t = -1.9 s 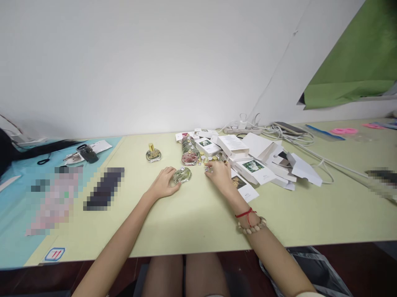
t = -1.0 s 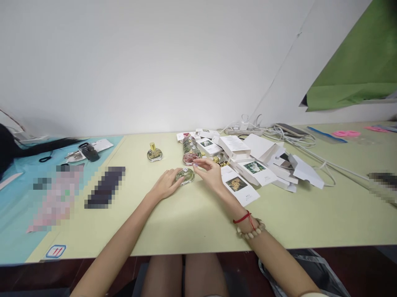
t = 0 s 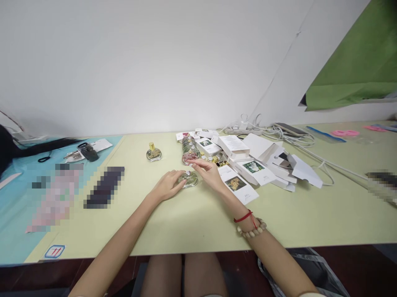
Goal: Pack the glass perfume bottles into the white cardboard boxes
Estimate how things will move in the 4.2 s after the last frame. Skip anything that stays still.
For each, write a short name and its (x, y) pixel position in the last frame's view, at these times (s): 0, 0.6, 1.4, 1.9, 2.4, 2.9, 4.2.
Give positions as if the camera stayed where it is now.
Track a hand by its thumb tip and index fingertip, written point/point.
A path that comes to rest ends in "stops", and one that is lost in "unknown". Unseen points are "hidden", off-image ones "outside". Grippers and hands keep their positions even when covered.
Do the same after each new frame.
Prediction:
silver spray pump: (190, 164) (188, 169) (189, 172) stops
right hand: (193, 165)/(188, 162) (188, 173)/(186, 168) (190, 173)/(190, 169) (191, 174)/(190, 168) (190, 178)/(186, 164) (189, 177)/(186, 165) (208, 166)/(205, 159)

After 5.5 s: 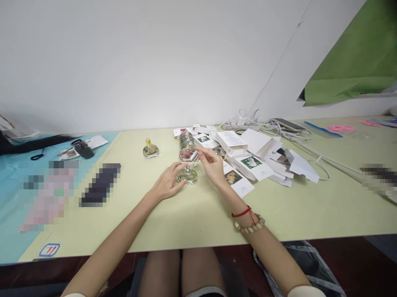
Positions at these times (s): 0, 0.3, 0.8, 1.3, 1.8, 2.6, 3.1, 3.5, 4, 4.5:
green glass perfume bottle: (187, 176) (187, 176) (188, 176) (187, 176) (159, 160) (153, 153) stops
pink glass perfume bottle: (187, 155) (187, 155) (187, 155) (187, 155) (187, 155) (190, 158) (180, 166) (178, 168) (183, 172) (183, 172)
silver bottle cap: (194, 155) (194, 155) (191, 159) (186, 165) (155, 151) (151, 146) stops
left hand: (186, 181)/(189, 166) (186, 178)/(185, 161) (184, 169)/(188, 164) (189, 177)/(183, 161) (160, 161)/(157, 155) (174, 170)/(177, 162) (179, 173)/(174, 158) (178, 172)/(177, 167) (182, 176)/(182, 171) (182, 176)/(181, 171)
right hand: (201, 153)/(194, 149) (201, 152)/(195, 149) (196, 155)/(191, 152) (187, 167)/(186, 166) (195, 163)/(190, 153) (190, 164)/(192, 151) (189, 166)/(186, 159) (205, 165)/(204, 161) (201, 166)/(199, 163) (194, 158)/(192, 156)

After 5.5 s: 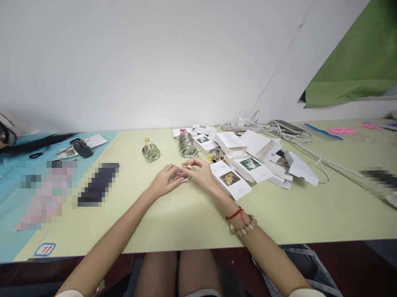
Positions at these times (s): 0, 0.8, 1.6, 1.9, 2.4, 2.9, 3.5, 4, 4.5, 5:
left hand: (183, 179)/(183, 174) (183, 179)/(183, 174) (183, 179)/(183, 174) (183, 179)/(183, 173) (181, 178)/(183, 168) stops
right hand: (182, 168)/(185, 166) (182, 168)/(183, 164) (181, 168)/(181, 166) (186, 163)/(184, 154) (195, 163)/(195, 154) (205, 164)/(202, 157) (183, 166)/(182, 164) (187, 167)/(189, 149) (192, 160)/(190, 151) (183, 169)/(183, 159)

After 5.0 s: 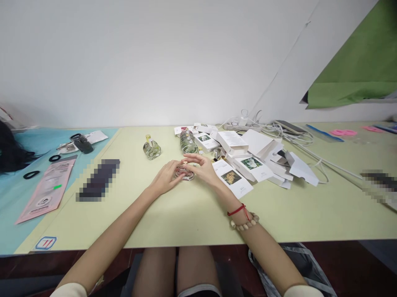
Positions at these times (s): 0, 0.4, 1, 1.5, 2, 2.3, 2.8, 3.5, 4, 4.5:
pink glass perfume bottle: (185, 172) (186, 172) (186, 173) (185, 173) (177, 167) (156, 155) (159, 151) stops
green glass perfume bottle: (189, 148) (189, 148) (189, 148) (189, 148) (189, 148) (189, 148) (189, 148) (182, 160) (174, 168) (180, 170)
gold bottle cap: hidden hidden (196, 162) (185, 165) (178, 160) (154, 148) (157, 143) stops
silver spray pump: hidden hidden hidden hidden hidden hidden hidden hidden (191, 165) (185, 154)
left hand: (183, 175)/(185, 165) (184, 175)/(185, 165) (184, 175)/(184, 164) (184, 175)/(184, 165) (177, 170)/(175, 163) (157, 159)/(153, 151) (163, 163)/(165, 160) (174, 169)/(169, 154) (176, 171)/(173, 166) (180, 175)/(179, 163)
right hand: (185, 166)/(184, 156) (203, 151)/(200, 148) (195, 164)/(194, 159) (186, 163)/(182, 157) (181, 171)/(181, 152) (191, 164)/(188, 152) (185, 162)/(195, 143) (189, 165)/(183, 154) (190, 165)/(190, 163) (187, 157)/(183, 155)

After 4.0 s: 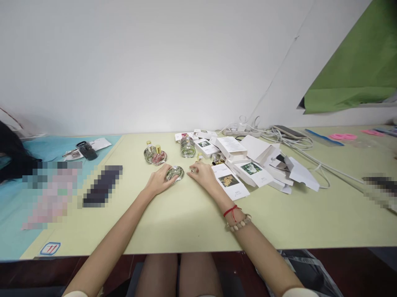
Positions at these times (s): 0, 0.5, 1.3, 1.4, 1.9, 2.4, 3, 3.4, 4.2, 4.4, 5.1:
silver spray pump: (192, 170) (185, 160) (181, 167) stops
left hand: (177, 176)/(174, 172) (180, 180)/(179, 168) (183, 186)/(182, 168) stops
right hand: (191, 170)/(190, 169) (187, 163)/(184, 161) (184, 166)/(180, 165) (183, 168)/(180, 166) (180, 171)/(182, 164) (182, 168)/(181, 160) (183, 167)/(181, 163) (183, 168)/(181, 166) (183, 167)/(179, 164) (185, 165)/(180, 162) (184, 168)/(178, 166)

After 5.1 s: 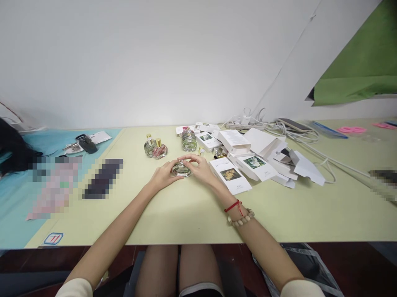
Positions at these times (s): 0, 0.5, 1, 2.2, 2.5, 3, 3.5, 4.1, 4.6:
silver bottle cap: hidden hidden hidden hidden hidden hidden (200, 156) (184, 160) (180, 157)
left hand: (183, 177)/(180, 162) (183, 178)/(180, 162) (183, 178)/(181, 162) (182, 173)/(181, 156) (182, 172)/(181, 159) (182, 171)/(181, 161) (184, 173)/(182, 162) (184, 174)/(183, 162) (180, 169)/(177, 160)
right hand: (185, 162)/(179, 160) (185, 162)/(179, 160) (197, 155)/(193, 148) (183, 161)/(183, 155) (183, 162)/(183, 155) (201, 156)/(199, 147) (202, 159)/(198, 155) (185, 160)/(181, 154) (184, 166)/(185, 150)

